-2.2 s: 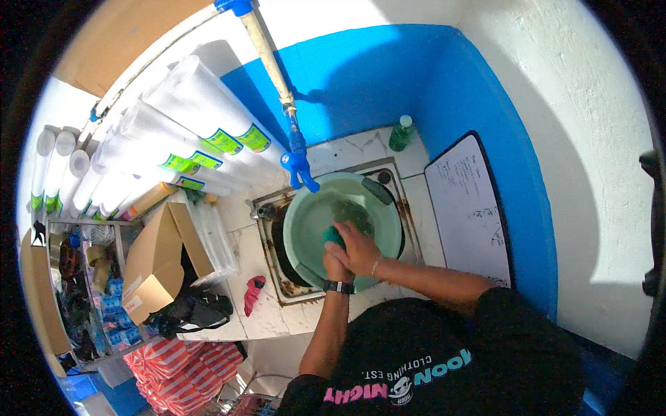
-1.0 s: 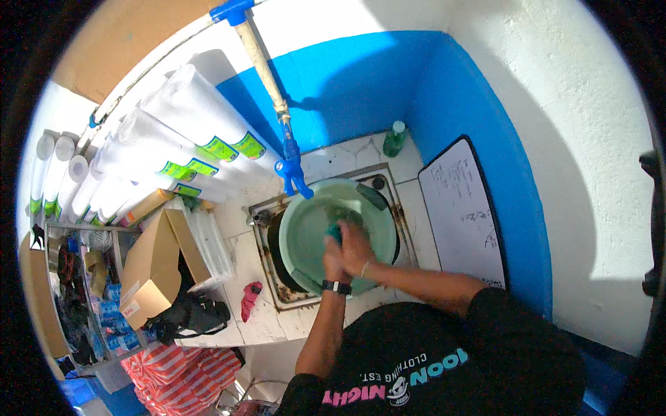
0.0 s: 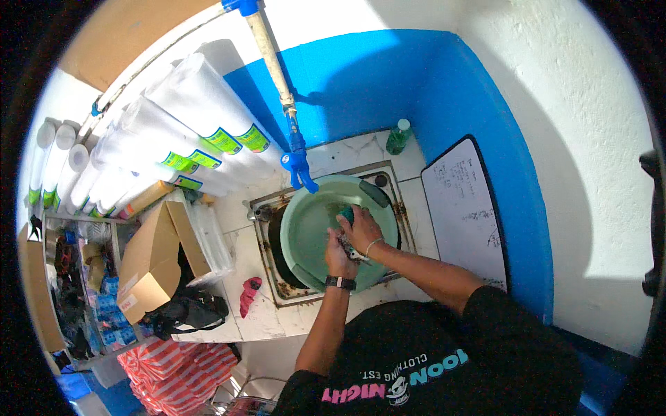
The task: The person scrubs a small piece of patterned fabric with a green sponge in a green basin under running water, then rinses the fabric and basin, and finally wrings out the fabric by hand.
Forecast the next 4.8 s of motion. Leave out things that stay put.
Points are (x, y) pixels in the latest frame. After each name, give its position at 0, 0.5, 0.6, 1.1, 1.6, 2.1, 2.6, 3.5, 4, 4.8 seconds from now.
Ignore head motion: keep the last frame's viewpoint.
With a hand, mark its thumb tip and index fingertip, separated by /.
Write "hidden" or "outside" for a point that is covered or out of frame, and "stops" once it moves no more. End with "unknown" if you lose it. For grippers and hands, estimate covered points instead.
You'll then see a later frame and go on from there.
green scrubbing sponge: (348, 215) (354, 207) (346, 224) (344, 212) (339, 220) (333, 239) (329, 253) (343, 217) (333, 224) (344, 239)
small patterned fabric: (349, 248) (343, 239) (336, 244) (347, 247) (346, 254) (343, 264) (339, 275) (339, 244) (343, 258) (327, 240)
left hand: (324, 231)/(343, 227) (317, 228)/(335, 224) (314, 229)/(331, 223) (333, 233)/(345, 225) (327, 236)/(343, 226) (325, 234)/(337, 231) (327, 240)/(337, 231) (315, 234)/(332, 214) (327, 238)/(339, 228) (315, 235)/(328, 225)
right hand: (336, 225)/(351, 213) (343, 215)/(355, 199) (338, 233)/(350, 210) (336, 222)/(349, 207) (333, 233)/(342, 212) (330, 243)/(336, 222) (324, 257)/(323, 238) (333, 228)/(346, 209) (325, 236)/(332, 214) (338, 248)/(343, 222)

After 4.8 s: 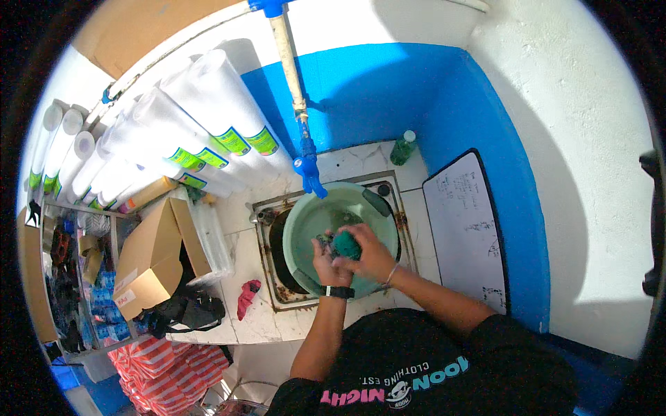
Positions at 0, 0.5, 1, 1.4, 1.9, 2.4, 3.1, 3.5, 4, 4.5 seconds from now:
green scrubbing sponge: (347, 245) (331, 247) (329, 246) (337, 226) (339, 222) (335, 234) (330, 242) (339, 224) (334, 237) (330, 246)
left hand: (317, 241)/(331, 232) (318, 239)/(336, 226) (331, 234)/(340, 221) (326, 231)/(338, 224) (327, 237)/(340, 228) (329, 242)/(340, 238) (333, 234)/(340, 234) (329, 235)/(341, 231) (334, 237)/(344, 233) (329, 239)/(339, 232)
right hand: (341, 254)/(346, 228) (324, 254)/(330, 225) (328, 241)/(335, 218) (329, 240)/(338, 220) (330, 234)/(341, 220) (331, 238)/(338, 222) (327, 245)/(337, 228) (332, 238)/(341, 223) stops

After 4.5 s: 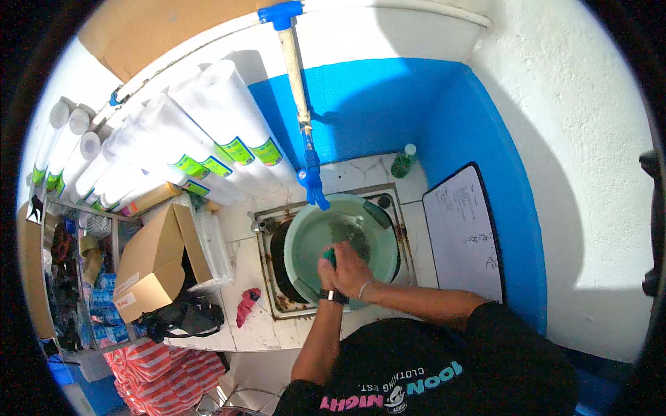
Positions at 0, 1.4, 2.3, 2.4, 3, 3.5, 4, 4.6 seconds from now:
green scrubbing sponge: (330, 257) (335, 244) (328, 261) (339, 239) (367, 213) (366, 221) (373, 219) (337, 249)
small patterned fabric: hidden hidden hidden hidden (350, 250) (347, 239) (356, 235) (333, 261)
left hand: (329, 250)/(339, 243) (328, 241)/(345, 234) (330, 250)/(342, 242) (333, 250)/(343, 242) (327, 243)/(344, 237) (336, 248)/(336, 236) (348, 255)/(344, 248) (324, 247)/(334, 240)
right hand: (332, 253)/(340, 235) (330, 246)/(339, 231) (327, 259)/(335, 241) (332, 251)/(342, 238) (355, 217)/(362, 210) (351, 237)/(358, 212) (363, 235)/(358, 218) (334, 258)/(337, 234)

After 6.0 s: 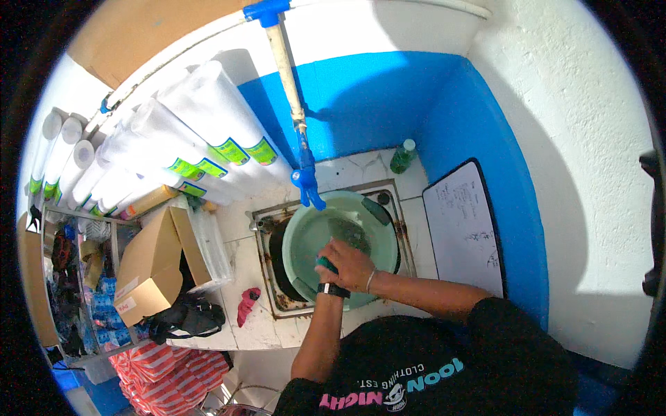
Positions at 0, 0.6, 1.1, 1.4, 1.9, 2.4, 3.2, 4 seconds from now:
green scrubbing sponge: (327, 264) (340, 229) (341, 230) (328, 252) (354, 231) (341, 248) (335, 236) (338, 229)
small patterned fabric: hidden hidden hidden hidden (344, 253) (331, 250) hidden hidden
right hand: (324, 256)/(328, 240) (328, 245)/(334, 231) (328, 240)/(337, 227) (326, 245)/(334, 229) (351, 222)/(345, 224) (329, 257)/(334, 237) (331, 237)/(341, 220) (329, 241)/(335, 225)

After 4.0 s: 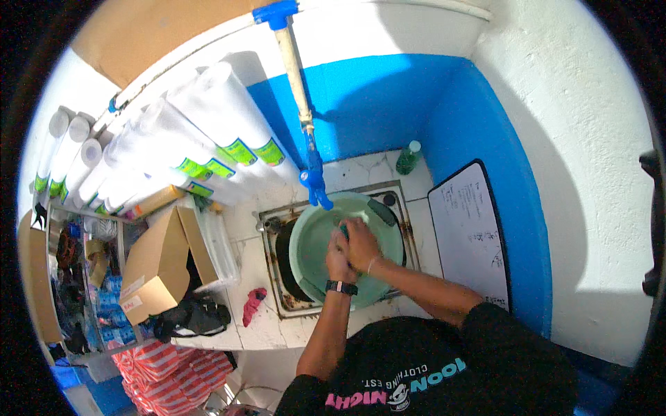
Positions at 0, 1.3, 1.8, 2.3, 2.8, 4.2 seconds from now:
green scrubbing sponge: (344, 230) (327, 177) (333, 168) (321, 188) (319, 188) (376, 225)
small patterned fabric: hidden (342, 223) (349, 220) (349, 230) (339, 239) (350, 235)
left hand: (333, 234)/(345, 229) (329, 213)/(341, 214) (332, 208)/(344, 207) (330, 207)/(344, 202) (325, 217)/(339, 211) (327, 233)/(340, 239)
right hand: (335, 241)/(341, 226) (316, 197)/(313, 168) (327, 191)/(313, 169) (302, 214)/(306, 176) (297, 203)/(307, 175) (359, 228)/(363, 206)

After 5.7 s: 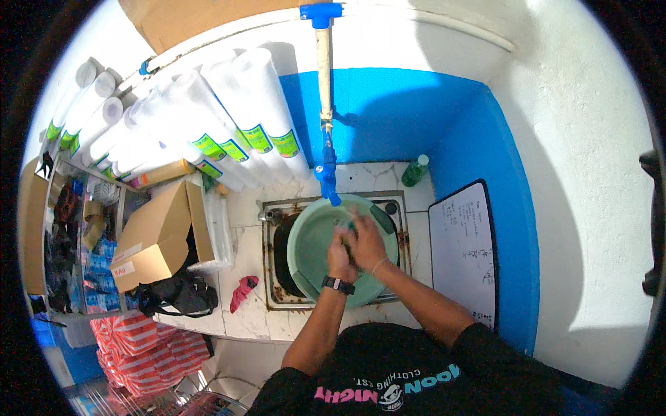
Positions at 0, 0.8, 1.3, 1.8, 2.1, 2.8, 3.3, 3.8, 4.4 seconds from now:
green scrubbing sponge: (351, 227) (344, 234) (349, 225) (342, 229) (346, 223) (353, 225) (348, 235) (349, 236) (344, 241)
left hand: (334, 228)/(348, 223) (324, 226)/(339, 224) (331, 230)/(345, 231) (324, 227)/(338, 228) (334, 229)/(343, 221) (351, 235)/(358, 231) (341, 235)/(351, 230) stops
right hand: (342, 240)/(349, 213) (341, 244)/(345, 216) (340, 245)/(347, 218) (338, 243)/(339, 219) (340, 237)/(346, 213) (344, 236)/(354, 219) (346, 242)/(354, 225) (343, 244)/(349, 228) (335, 240)/(346, 222)

